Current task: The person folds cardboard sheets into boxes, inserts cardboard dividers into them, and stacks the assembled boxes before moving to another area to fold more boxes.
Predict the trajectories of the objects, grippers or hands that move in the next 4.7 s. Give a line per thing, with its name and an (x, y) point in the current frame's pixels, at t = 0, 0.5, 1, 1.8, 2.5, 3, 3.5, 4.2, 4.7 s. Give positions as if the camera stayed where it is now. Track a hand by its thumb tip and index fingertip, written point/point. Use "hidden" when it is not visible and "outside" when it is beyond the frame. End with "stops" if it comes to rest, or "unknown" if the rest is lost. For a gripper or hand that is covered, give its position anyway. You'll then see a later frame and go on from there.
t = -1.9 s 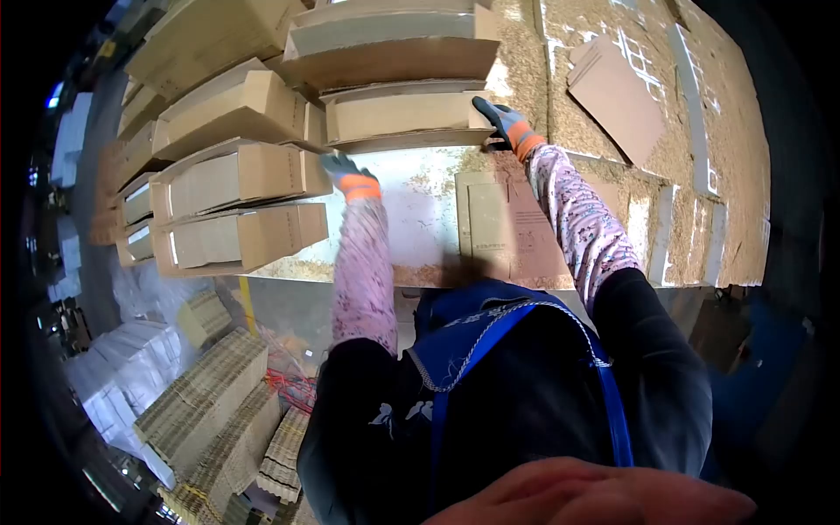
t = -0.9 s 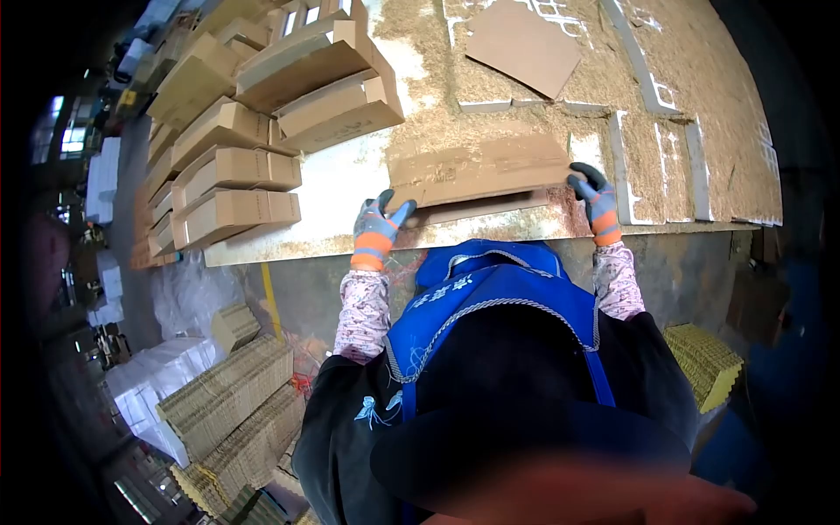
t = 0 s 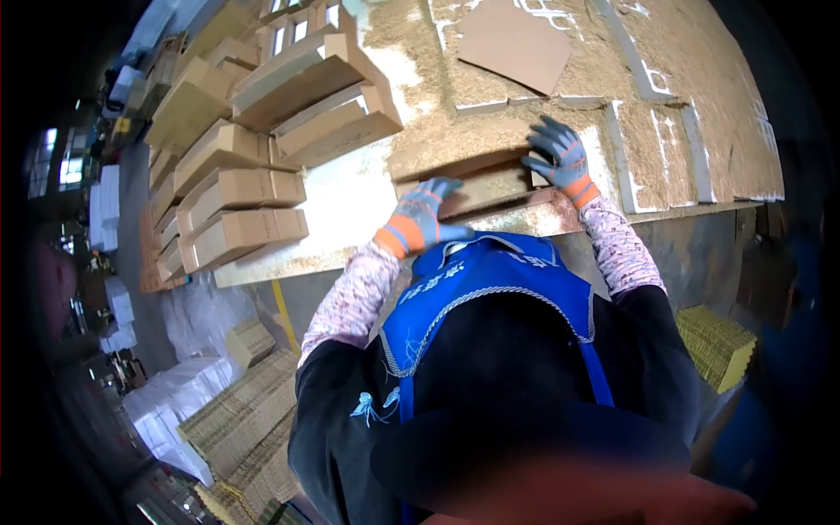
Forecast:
printed brown cardboard box: (470, 177) (509, 197) (516, 190) (516, 187) (456, 168) (440, 170) (433, 183) stops
white foam tray with sawdust: (658, 155) (658, 155) (628, 162) (630, 160) (595, 153) (490, 158) (474, 171) hidden hidden
thin cardboard divider sheet: (514, 43) (514, 43) (514, 43) (514, 43) (514, 43) (514, 43) (511, 48) (495, 149) (484, 164)
left hand: (469, 227)/(454, 192) (465, 234)/(481, 185) (475, 222)/(488, 169) (473, 221)/(494, 179) (419, 182)/(429, 177) (409, 187)/(418, 181) (409, 204)/(413, 199) stops
right hand: (530, 159)/(531, 132) (637, 161)/(658, 163) (629, 203)/(647, 218) (636, 199)/(656, 187) (601, 173)/(619, 159) (492, 189)/(499, 153) (511, 80)/(520, 47) (538, 153)/(534, 146) (494, 173)/(488, 163)

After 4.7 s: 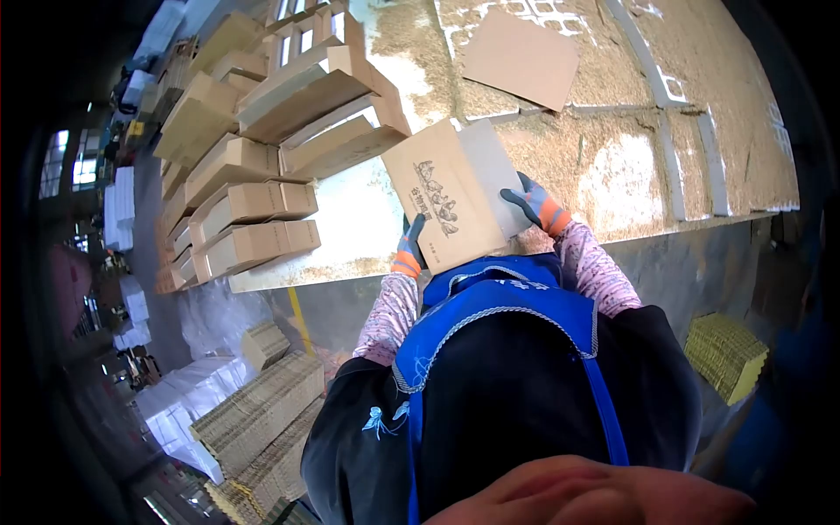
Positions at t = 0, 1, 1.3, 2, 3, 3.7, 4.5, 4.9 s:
open brown cardboard box with insert: (341, 135) (341, 135) (341, 135) (341, 135) (341, 135) (348, 137) (349, 139) (361, 151)
printed brown cardboard box: (442, 197) (463, 195) (465, 192) (473, 190) (440, 191) (471, 87) (464, 114) (323, 124)
thin cardboard divider sheet: (495, 177) (469, 191) (475, 190) (477, 187) (449, 185) (500, 93) (486, 118) (325, 122)
left hand: (423, 220)/(426, 211) (466, 204)/(457, 168) (470, 202)/(454, 172) (438, 166)/(432, 151) (384, 192)/(389, 172) (311, 173)/(297, 157) (312, 172)/(302, 153) (318, 178)/(293, 150)
right hand: (503, 190)/(498, 179) (477, 183)/(482, 169) (495, 195)/(496, 180) (519, 181)/(533, 162) (546, 186)/(544, 172) (552, 112)/(535, 92) (541, 119)/(536, 103) (391, 81)/(385, 94)

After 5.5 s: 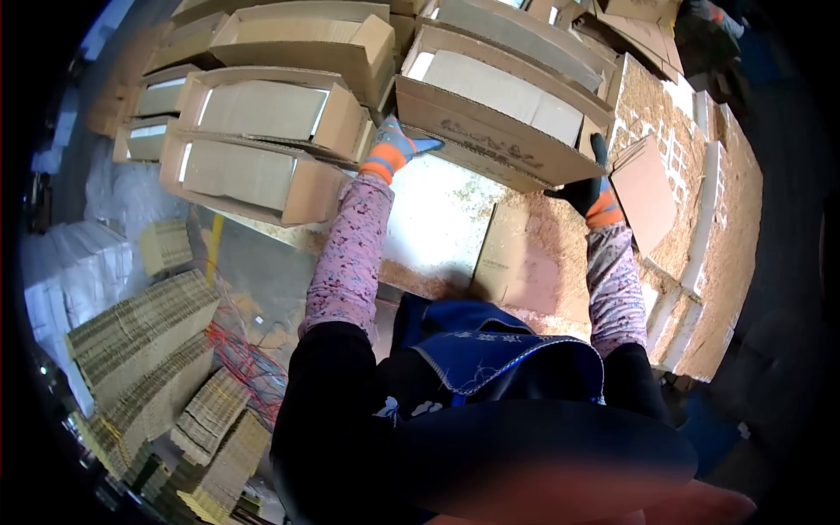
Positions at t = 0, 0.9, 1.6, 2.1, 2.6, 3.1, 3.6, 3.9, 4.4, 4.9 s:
printed brown cardboard box: (501, 112) (537, 140) stops
thin cardboard divider sheet: (503, 97) (544, 114) stops
printed brown cardboard box: (532, 260) (551, 278) (624, 324) (596, 295) (639, 339) (621, 325) (642, 330) (676, 341) (705, 331) (734, 315)
printed brown cardboard box blank: hidden hidden (604, 345) (614, 354) (624, 363) (616, 350) (644, 356) (662, 372) (664, 380) (646, 339)
left hand: (437, 143)/(405, 108) (504, 288)/(480, 266) (585, 327)/(571, 295) (563, 310)/(542, 286) (606, 317)/(600, 291) (583, 309)/(571, 297) (626, 336)/(627, 319) (656, 349)/(656, 334) (697, 317)/(702, 302) (733, 306)/(736, 276)
right hand: (596, 144)/(571, 134) (592, 312)/(592, 305) (653, 345)/(652, 335) (612, 335)/(615, 325) (662, 358)/(673, 350) (644, 344)/(650, 329) (645, 347)/(656, 336) (655, 346)/(670, 335) (660, 355)/(668, 337) (626, 338)/(626, 331)

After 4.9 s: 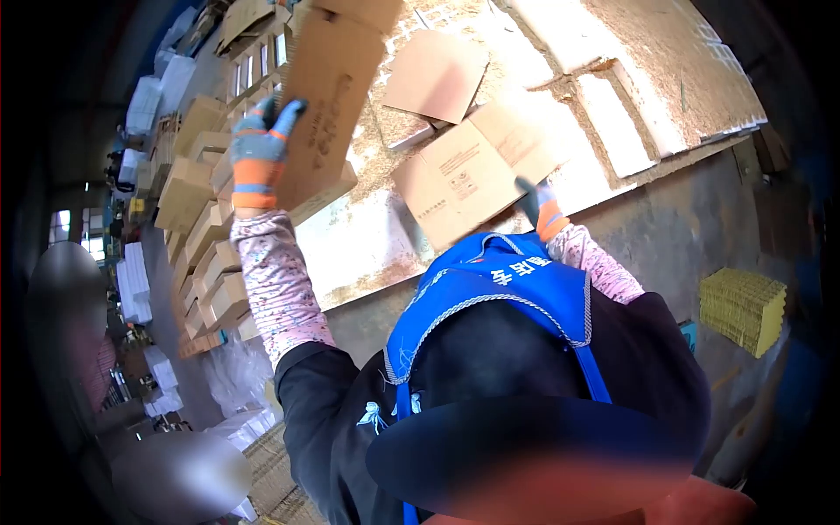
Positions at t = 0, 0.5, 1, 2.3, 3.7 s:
printed brown cardboard box: (328, 92) (457, 164) (451, 177) (474, 172) (377, 204)
printed brown cardboard box blank: (475, 171) (508, 181) stops
white foam tray with sawdust: (614, 122) (614, 122) (614, 122) (612, 127) (417, 163)
left hand: (300, 107)/(288, 99) (444, 195)/(432, 179) (384, 215)/(371, 232) (450, 227)/(457, 184) (354, 230)/(367, 217)
right hand: (518, 184)/(516, 178) (516, 133)/(530, 119) (517, 152)/(518, 139) (651, 149)/(670, 167) (437, 212)/(441, 185)

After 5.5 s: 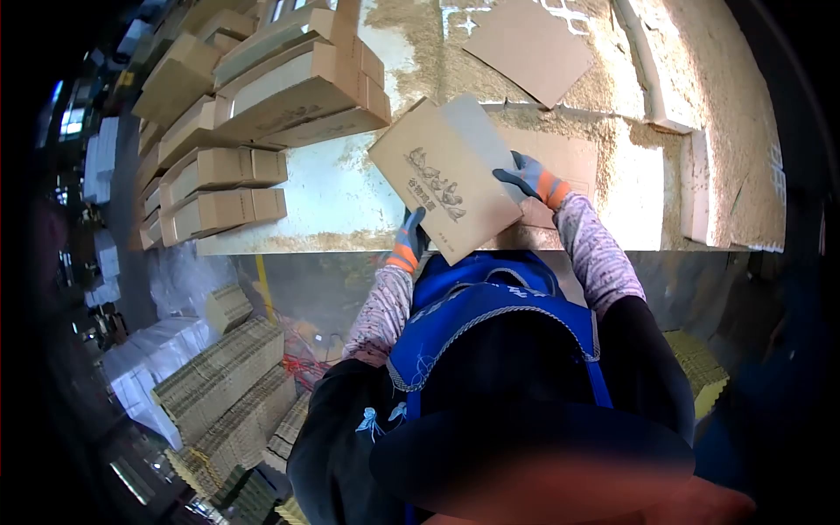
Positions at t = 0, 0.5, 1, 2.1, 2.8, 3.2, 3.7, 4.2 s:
printed brown cardboard box: (444, 181) (478, 176) (478, 181) (475, 174) (332, 163) (313, 168) (335, 149) (323, 150)
printed brown cardboard box blank: (549, 168) (549, 168) (549, 168) (549, 168) (549, 168) (549, 168) (549, 168) (523, 177)
thin cardboard divider sheet: (483, 144) (464, 178) (483, 181) (479, 174) (328, 164) (307, 166) (329, 147) (313, 149)
left hand: (419, 209)/(428, 202) (508, 217)/(499, 211) (481, 189)/(466, 165) (388, 148)/(380, 138) (289, 185)/(298, 176) (267, 190)/(283, 186) (279, 160)/(297, 159) (330, 179)/(339, 191)
right hand: (497, 172)/(493, 157) (511, 187)/(517, 172) (494, 182)/(507, 164) (536, 197)/(535, 174) (362, 154)/(388, 137) (372, 128)/(361, 127) (410, 151)/(406, 144) (451, 159)/(452, 150)

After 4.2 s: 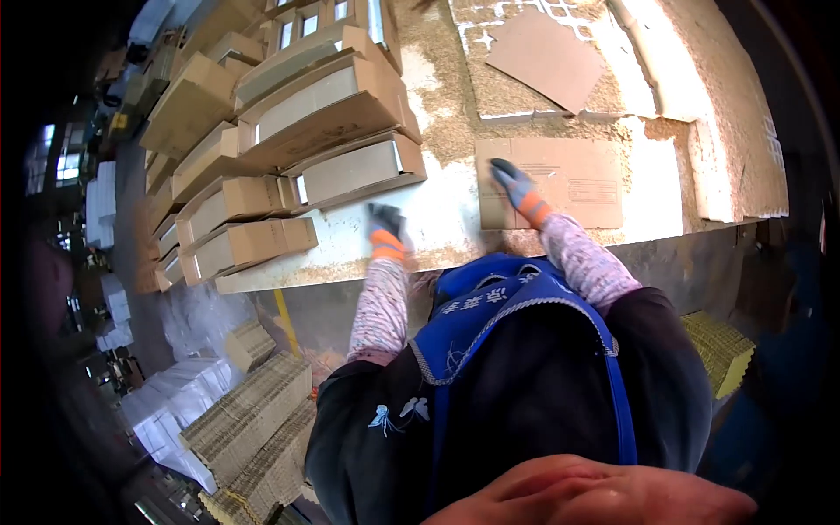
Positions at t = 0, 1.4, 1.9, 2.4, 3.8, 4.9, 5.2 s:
printed brown cardboard box blank: (549, 182) (533, 192) (522, 183) (550, 183) (511, 184) (531, 189) (522, 192)
left hand: (367, 202)/(378, 213) (494, 209)/(469, 226) (490, 194)/(464, 213) (555, 213)/(555, 207) (482, 187)/(456, 193) (547, 213)/(543, 178) (528, 200)/(517, 188)
right hand: (495, 172)/(492, 163) (626, 173)/(624, 156) (624, 163)/(617, 160) (628, 155)/(624, 143) (611, 158)/(601, 153) (625, 228)/(623, 196) (617, 212)/(612, 193)

